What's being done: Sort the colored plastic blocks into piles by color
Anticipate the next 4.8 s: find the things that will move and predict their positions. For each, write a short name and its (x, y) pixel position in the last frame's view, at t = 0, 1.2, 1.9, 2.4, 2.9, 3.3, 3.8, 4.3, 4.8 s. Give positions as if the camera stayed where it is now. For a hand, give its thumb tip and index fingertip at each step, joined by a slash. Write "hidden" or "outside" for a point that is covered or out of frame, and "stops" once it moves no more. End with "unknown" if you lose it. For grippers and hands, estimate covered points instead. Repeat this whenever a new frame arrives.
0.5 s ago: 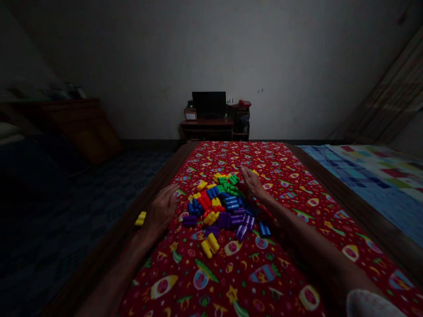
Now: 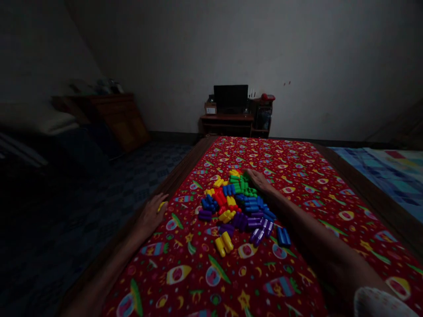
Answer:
pile of colored plastic blocks: (235, 207) (225, 206) (227, 198) (228, 205) (220, 205) (231, 201) (227, 210) (230, 208) (247, 211)
right hand: (246, 169)/(242, 175) (231, 187)/(234, 168) (234, 174)/(232, 172) (252, 214)/(245, 189) (228, 202)/(233, 173) (234, 163)/(231, 158) (228, 184)/(221, 184) (293, 186)/(287, 194) (300, 187)/(292, 192)

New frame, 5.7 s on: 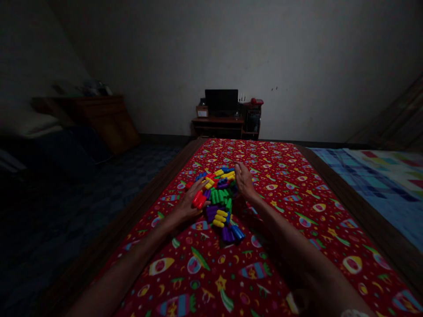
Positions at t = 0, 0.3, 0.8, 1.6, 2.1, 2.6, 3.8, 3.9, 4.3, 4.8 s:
pile of colored plastic blocks: (218, 198) (219, 198) (216, 192) (223, 199) (227, 203) (234, 210) (255, 200) (251, 199) (256, 206) (255, 199)
red plastic block: hidden hidden hidden (205, 228) (220, 259) (220, 259) (220, 259) (220, 259) (220, 259) hidden
left hand: (208, 202)/(210, 179) (208, 212)/(220, 191) (236, 230)/(241, 218) (217, 180)/(223, 178) (229, 159)/(233, 162) (268, 179)/(275, 182) (250, 163)/(253, 159) (253, 164)/(255, 163) (263, 180)/(265, 180) (258, 251)/(273, 248)
right hand: (236, 165)/(231, 164) (236, 172)/(232, 176) (269, 183)/(265, 186) (277, 181)/(272, 182) (284, 179)/(279, 179) (293, 179)/(288, 177) (297, 178)/(291, 178) stops

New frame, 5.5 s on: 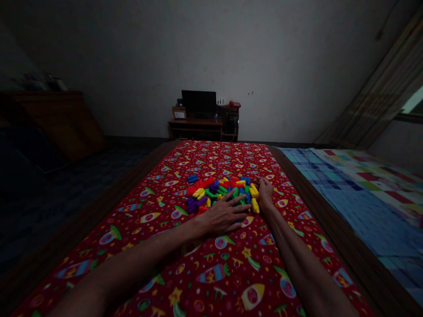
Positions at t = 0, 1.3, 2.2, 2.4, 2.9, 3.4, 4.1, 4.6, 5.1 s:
yellow plastic block: hidden (232, 180) hidden hidden (274, 175) stops
yellow plastic block: hidden hidden (256, 208) (256, 208) (258, 195) (272, 182) (276, 185) stops
yellow plastic block: hidden hidden (242, 183) (242, 183) (242, 183) (242, 183) (242, 181) (269, 172) (275, 181)
left hand: (243, 229)/(251, 222) (222, 193)/(223, 191) (179, 179)/(181, 173) (181, 180)/(185, 177) (182, 181)/(187, 180) stops
right hand: (259, 178)/(254, 177) (236, 176)/(238, 178) unknown

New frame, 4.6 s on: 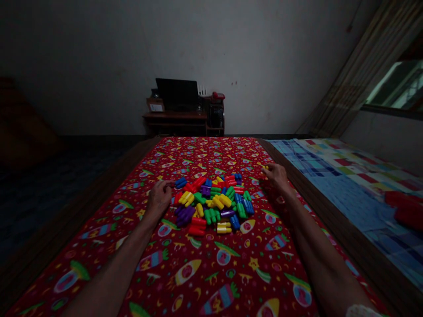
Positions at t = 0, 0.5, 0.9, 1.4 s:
yellow plastic block: (266, 168) (276, 179) (276, 179) hidden
yellow plastic block: (225, 200) (225, 200) (224, 197) (267, 167)
right hand: (260, 169)/(261, 172) (228, 188)/(224, 184) (228, 202)/(217, 195) (262, 168)/(260, 163)

